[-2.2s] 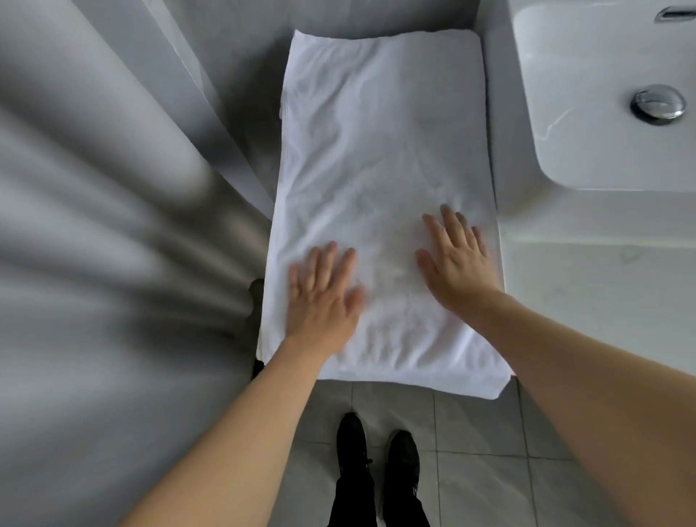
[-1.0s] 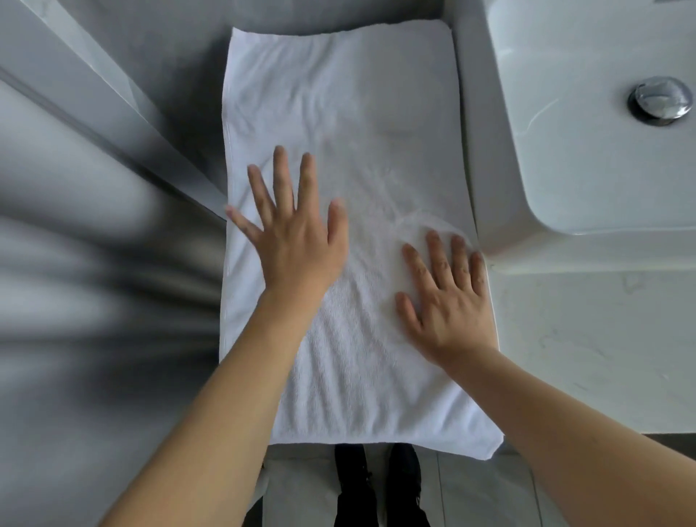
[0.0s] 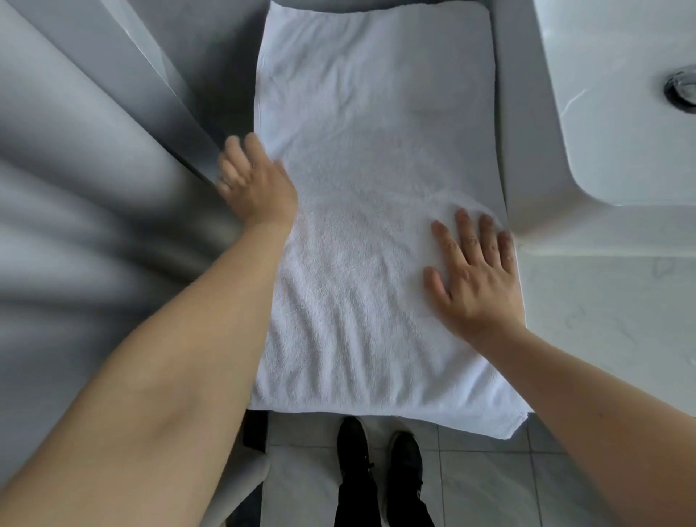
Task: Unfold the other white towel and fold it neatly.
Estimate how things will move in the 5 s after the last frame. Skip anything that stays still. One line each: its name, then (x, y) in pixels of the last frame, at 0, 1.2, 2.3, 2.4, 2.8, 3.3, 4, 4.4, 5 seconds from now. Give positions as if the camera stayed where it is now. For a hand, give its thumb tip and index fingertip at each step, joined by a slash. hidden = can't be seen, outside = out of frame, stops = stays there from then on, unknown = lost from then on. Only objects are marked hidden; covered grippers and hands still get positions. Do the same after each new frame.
white towel with gold hotel logo: (383, 212) (391, 246) (374, 90) (376, 85) (378, 98) (388, 113) (380, 97) (375, 95) (375, 106)
left hand: (273, 162)/(251, 143) (265, 411)/(250, 396) (228, 62)/(234, 68) (238, 37)/(239, 43) (269, 28)/(271, 24) (278, 22)/(266, 25) (277, 5)/outside outside/(271, 12) (267, 21)/(268, 40)
right hand: (432, 269)/(444, 223) (500, 425)/(512, 429) outside/(517, 3) outside outside (460, 3)/(463, 5) outside outside outside/(474, 1)

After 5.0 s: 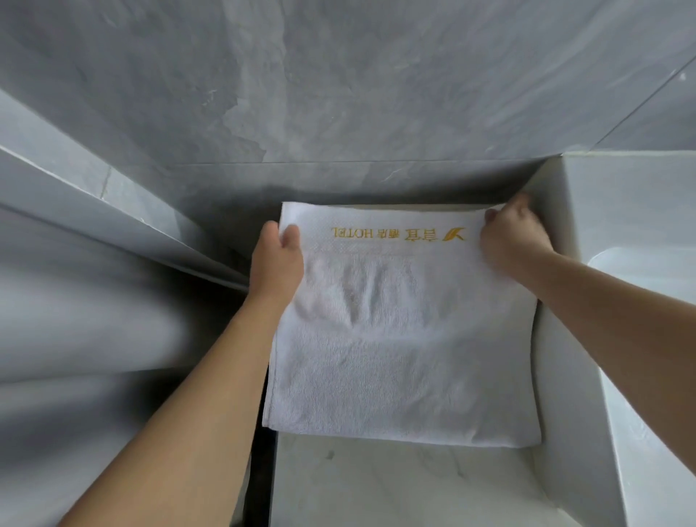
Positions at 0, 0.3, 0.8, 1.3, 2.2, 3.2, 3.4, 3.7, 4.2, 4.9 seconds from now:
white towel with gold hotel logo: (402, 324) (409, 327) (410, 327) (403, 324) (399, 331) (396, 270) (404, 273) (405, 274) (405, 278) (403, 279)
left hand: (290, 227)/(291, 244) (292, 237)/(286, 231) (359, 261)/(348, 220) (335, 275)/(311, 234) (324, 454)/(341, 386) (303, 237)/(304, 246) (302, 232)/(298, 243) (308, 252)/(303, 254) (282, 248)/(272, 254) (342, 260)/(324, 220)
right hand: (497, 210)/(509, 210) (487, 233)/(492, 200) (427, 248)/(434, 217) (469, 296)/(502, 261) (479, 450)/(474, 448) (522, 218)/(492, 223) (477, 238)/(500, 233) (461, 247)/(475, 210) stops

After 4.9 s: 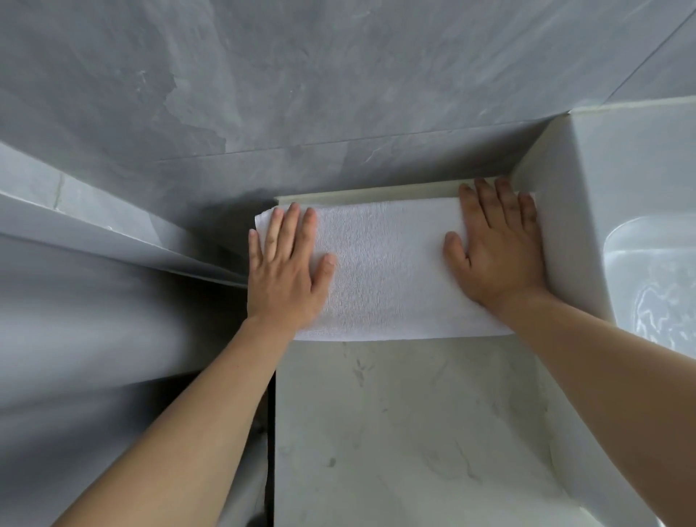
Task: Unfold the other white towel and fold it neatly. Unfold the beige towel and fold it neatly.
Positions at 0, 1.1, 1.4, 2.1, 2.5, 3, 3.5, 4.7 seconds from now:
left hand: (327, 255)/(305, 211) (397, 403)/(372, 352) (551, 513)/(526, 452) outside outside outside outside outside
right hand: (454, 233)/(474, 187) (502, 424)/(509, 360) outside outside outside outside outside outside

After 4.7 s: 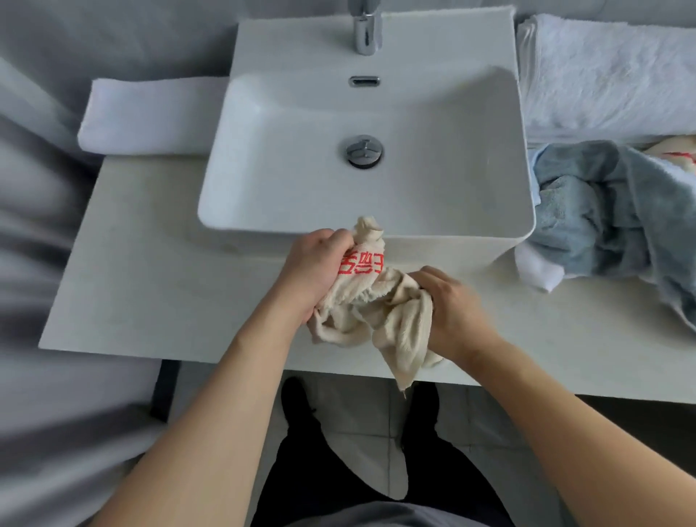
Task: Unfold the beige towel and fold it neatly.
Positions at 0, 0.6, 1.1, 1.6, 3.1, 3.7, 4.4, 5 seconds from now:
beige towel with red lettering: (375, 304) (155, 261) (100, 239) (150, 230) (196, 194) (195, 194) (189, 182) (182, 178)
left hand: (348, 238)/(345, 255) (80, 213)/(83, 205) outside (41, 150)/(48, 137) (101, 62)/(102, 74) (90, 173)/(102, 174) (88, 165)/(88, 170) (107, 204)/(95, 209)
right hand: (402, 307)/(402, 296) (148, 295)/(156, 268) (50, 164)/(72, 168) (86, 110)/(98, 122) (215, 63)/(221, 53) (197, 172)/(229, 156) (216, 183)/(224, 181) (157, 224)/(188, 211)

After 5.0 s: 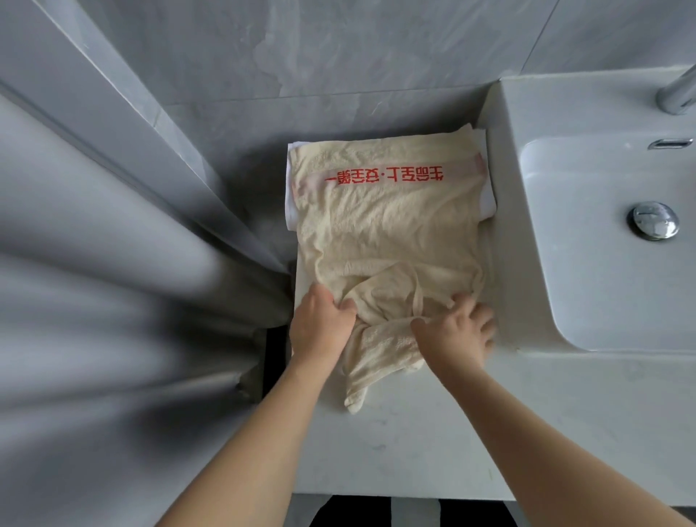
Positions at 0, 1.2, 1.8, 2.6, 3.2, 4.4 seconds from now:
beige towel with red lettering: (387, 250) (426, 347) (418, 389) (409, 327) (403, 314) (401, 303)
left hand: (349, 299)/(333, 305) (279, 491)/(303, 445) outside/(304, 487) (348, 355)/(348, 360) (316, 310)/(291, 295) (484, 233)/(483, 236)
right hand: (422, 322)/(453, 303) (515, 405)/(494, 393) (521, 449)/(512, 458) (421, 362)/(431, 321) (422, 361)/(435, 320) (433, 361)/(441, 322)

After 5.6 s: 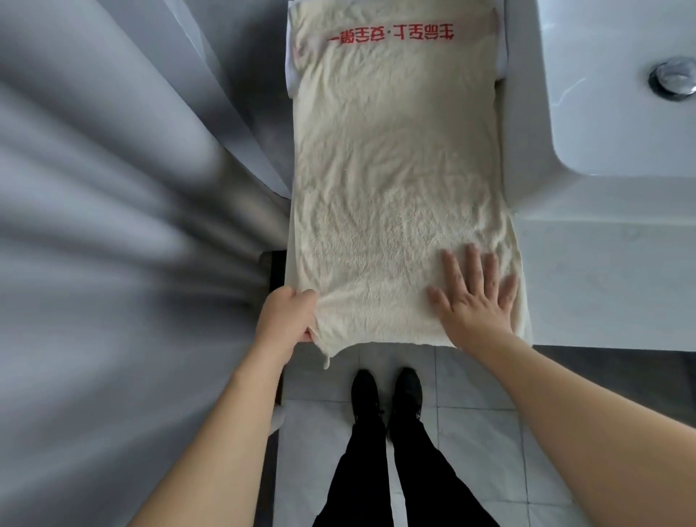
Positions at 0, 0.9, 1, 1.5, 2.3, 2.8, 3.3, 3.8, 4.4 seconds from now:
beige towel with red lettering: (400, 179) (405, 187) (406, 177) (409, 130) (396, 74) (401, 90) (398, 95) (401, 98) (391, 88)
left hand: (309, 301)/(310, 307) (304, 313)/(308, 312) (294, 290)/(301, 290) (286, 195)/(293, 156) outside/(296, 1) (307, 22)/(304, 6) outside/(344, 0) outside/(348, 0) (299, 46)/(298, 58)
right hand: (432, 287)/(449, 249) (518, 300)/(519, 302) (515, 294)/(511, 291) (521, 166)/(520, 145) outside outside outside outside (341, 11)/(346, 12)

